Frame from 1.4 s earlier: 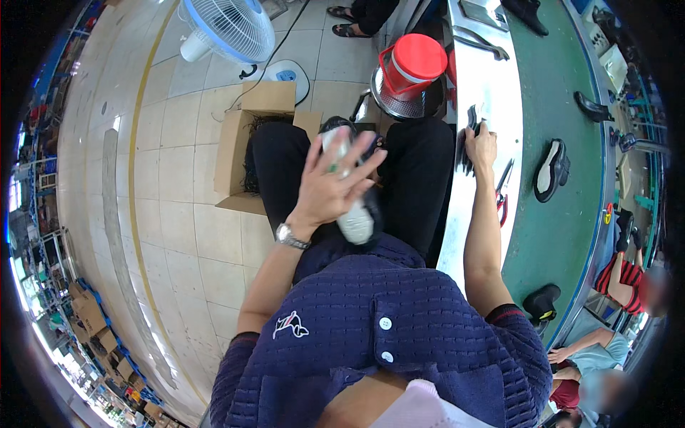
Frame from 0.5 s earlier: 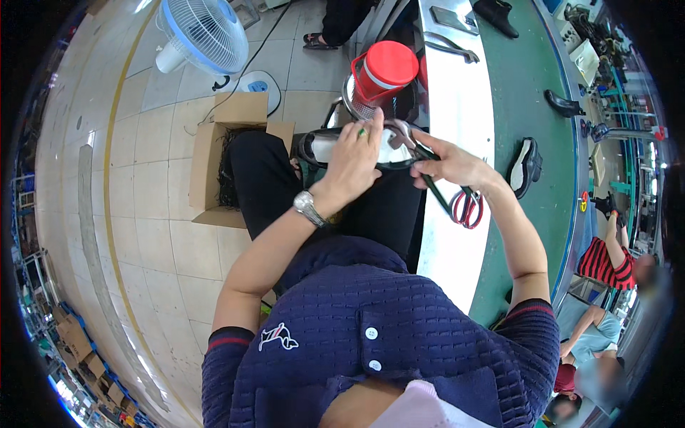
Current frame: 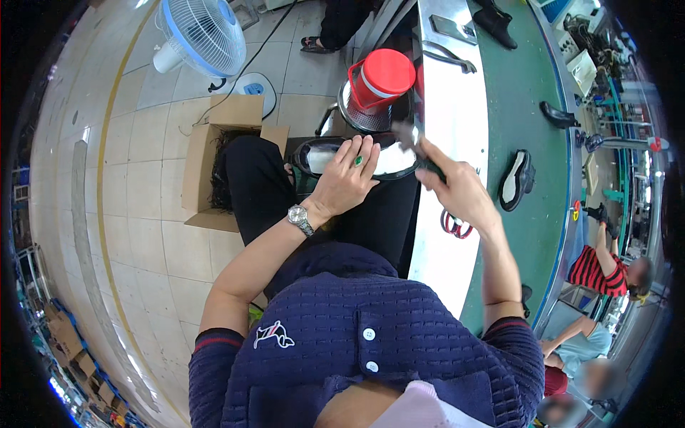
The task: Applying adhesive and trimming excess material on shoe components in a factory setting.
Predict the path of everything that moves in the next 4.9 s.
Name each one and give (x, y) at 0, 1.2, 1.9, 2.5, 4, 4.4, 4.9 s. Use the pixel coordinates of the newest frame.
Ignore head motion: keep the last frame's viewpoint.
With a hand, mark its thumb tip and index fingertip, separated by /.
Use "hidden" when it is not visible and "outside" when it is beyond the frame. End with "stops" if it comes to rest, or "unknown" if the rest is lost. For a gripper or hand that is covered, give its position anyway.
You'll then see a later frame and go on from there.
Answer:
black ankle boot with white insole: (355, 158) (359, 152) (360, 151) (364, 143) (318, 196) (332, 190) (331, 193)
green-handled lasting pliers: (420, 153) (405, 144) (391, 146) (367, 143) (327, 205) (332, 215) (339, 223)
left hand: (372, 182)/(376, 146) (381, 173)/(378, 141) (352, 166)/(357, 137) (357, 164)/(358, 136) (293, 207)/(295, 210) (314, 227)/(310, 218) (324, 184)/(320, 159)
right hand: (424, 172)/(423, 133) (405, 160)/(413, 123) (390, 165)/(390, 121) (382, 165)/(378, 121) (345, 225)/(323, 188) (357, 228)/(320, 201) (353, 238)/(326, 203)

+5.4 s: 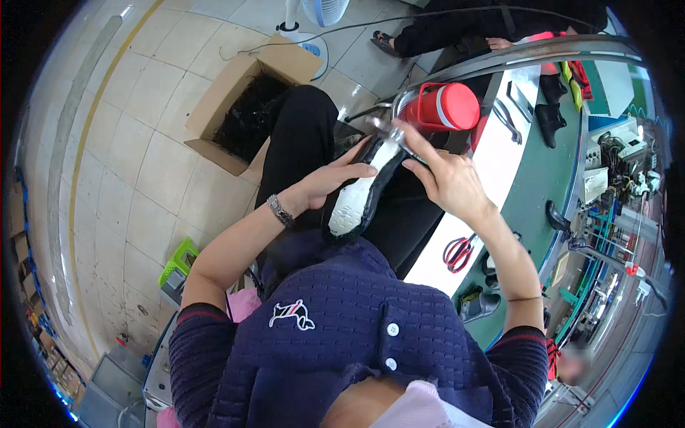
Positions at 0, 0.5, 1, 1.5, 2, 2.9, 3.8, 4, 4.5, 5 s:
green-handled lasting pliers: (405, 144) (381, 172) (375, 185) (369, 206) (357, 185) (365, 216) (344, 214) (333, 222) (390, 140) (406, 163)
left hand: (375, 169)/(370, 142) (369, 190)/(365, 147) (359, 196)/(361, 151) (345, 175)/(359, 160) (360, 203)/(354, 161) (343, 181)/(352, 163) (352, 239)/(349, 163) (347, 239)/(343, 182) (372, 190)/(360, 150) (372, 195)/(365, 154)
right hand: (410, 163)/(403, 119) (395, 190)/(379, 152) (384, 203)/(371, 163) (405, 218)/(358, 202) (379, 205)/(359, 166) (391, 234)/(361, 201) (378, 228)/(335, 200) (376, 227)/(339, 197) (402, 168)/(392, 125) (404, 185)/(411, 143)

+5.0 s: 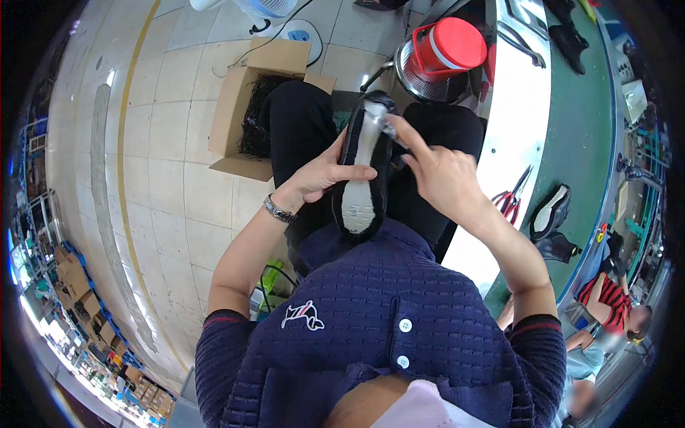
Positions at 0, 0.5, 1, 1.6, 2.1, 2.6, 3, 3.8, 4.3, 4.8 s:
black ankle boot with white insole: (364, 166) (365, 130) (331, 110) (508, 141) (579, 172) stops
green-handled lasting pliers: (394, 134) (492, 124) (501, 150) stops
left hand: (374, 176)/(364, 129) (378, 194)/(349, 106) (354, 176)/(302, 81) (336, 108)/(325, 72) (289, 89)/(277, 75) (297, 86)/(285, 78) (300, 84)/(289, 77) (307, 85)/(296, 77) (312, 86)/(302, 79) (322, 86)/(315, 83)
right hand: (406, 154)/(394, 108) (480, 136)/(500, 115) (449, 154)/(464, 123) (500, 176)/(521, 157) (509, 133)/(515, 126) (440, 130)/(440, 124) (442, 130)/(443, 123) (458, 295)/(427, 265) (409, 331)/(402, 304) (483, 366)/(461, 349)

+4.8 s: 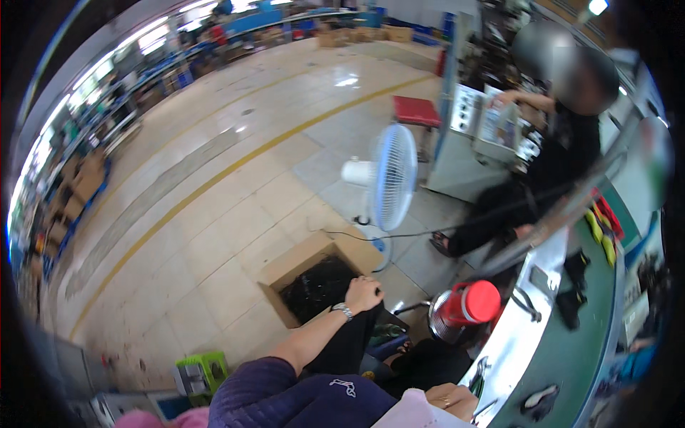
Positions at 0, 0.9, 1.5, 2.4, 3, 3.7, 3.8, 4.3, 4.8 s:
black ankle boot with white insole: (570, 307) (570, 307) (570, 307) (570, 307) (570, 307) (566, 319) (566, 322) (550, 376) (493, 387)
left hand: (379, 294)/(375, 290) (386, 291)/(380, 287) (372, 291)/(368, 289) (372, 289)/(368, 283) (368, 290)/(364, 283) (364, 289)/(361, 282) (366, 289)/(363, 282) (416, 309)/(422, 294) (448, 415)/(495, 365)
right hand: outside (529, 393)/(522, 387) (482, 275)/(482, 262) (422, 271)/(433, 248) (541, 309)/(544, 304) (557, 307)/(560, 311) (561, 317)/(563, 321) (577, 360)/(570, 369) (532, 383)/(538, 369)

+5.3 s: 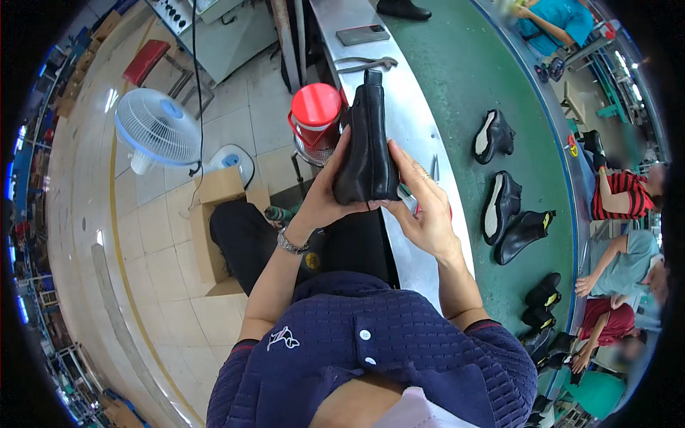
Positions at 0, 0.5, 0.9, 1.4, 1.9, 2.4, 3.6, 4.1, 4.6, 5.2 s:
black ankle boot with white insole: (366, 144) (346, 160) (391, 153) (436, 181) (438, 185) (443, 186) (435, 171) (420, 170) (412, 155) (370, 155)
green-handled lasting pliers: (405, 193) (405, 193) (405, 193) (405, 193) (405, 193) (405, 193) (405, 193) (405, 193) (405, 193) (398, 174)
left hand: (376, 209)/(344, 126) (359, 221)/(327, 144) (389, 199)/(372, 138) (445, 186)/(427, 153) (452, 192)/(433, 162) (459, 190)/(435, 165) (439, 220)/(447, 163) (407, 216)/(412, 173) (406, 201)/(403, 158) (370, 214)/(346, 143)
right hand: (381, 206)/(392, 147) (365, 218)/(366, 168) (405, 180)/(417, 148) (461, 200)/(469, 173) (462, 205)/(480, 192) (463, 207)/(485, 195) (446, 181)/(469, 184) (430, 193)/(424, 163) (433, 151)/(419, 138) (404, 165)/(392, 149)

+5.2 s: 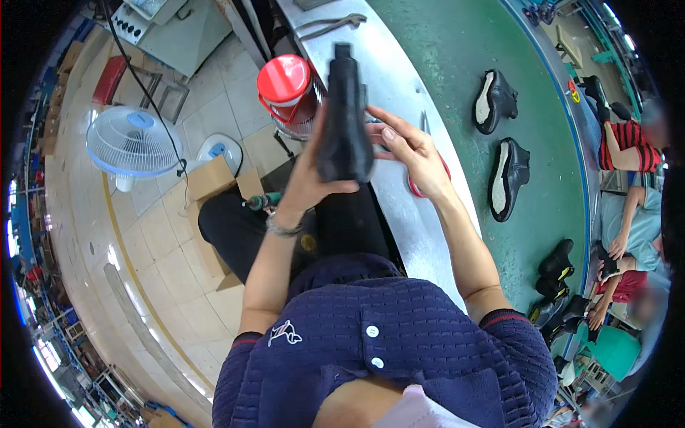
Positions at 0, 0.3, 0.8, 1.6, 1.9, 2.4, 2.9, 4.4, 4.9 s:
black ankle boot with white insole: (344, 123) (233, 224) (260, 237) (256, 237) (254, 241) (260, 239) (261, 236) (249, 243) (185, 271)
green-handled lasting pliers: (377, 123) (382, 127) (369, 136) (256, 206) (258, 206) (244, 209) (203, 182) (379, 122) (379, 122)
red-handled scissors: (428, 160) (428, 160) (428, 160) (428, 160) (428, 160) (428, 160) hidden (426, 160) (269, 248)
left hand: (354, 191)/(317, 113) (194, 230)/(219, 210) (233, 211)/(258, 207) (237, 194)/(239, 177) (234, 197)/(238, 178) (235, 189)/(238, 174) (236, 194)/(237, 174) (240, 247)/(237, 243) (218, 367)/(220, 367)
right hand: (386, 129)/(371, 112) (390, 139)/(395, 117) (368, 149)/(368, 124) (264, 215)/(261, 186) (276, 218)/(265, 187) (273, 207)/(249, 181) (247, 198)/(210, 173) (437, 177)/(450, 168) (336, 250)/(339, 240)

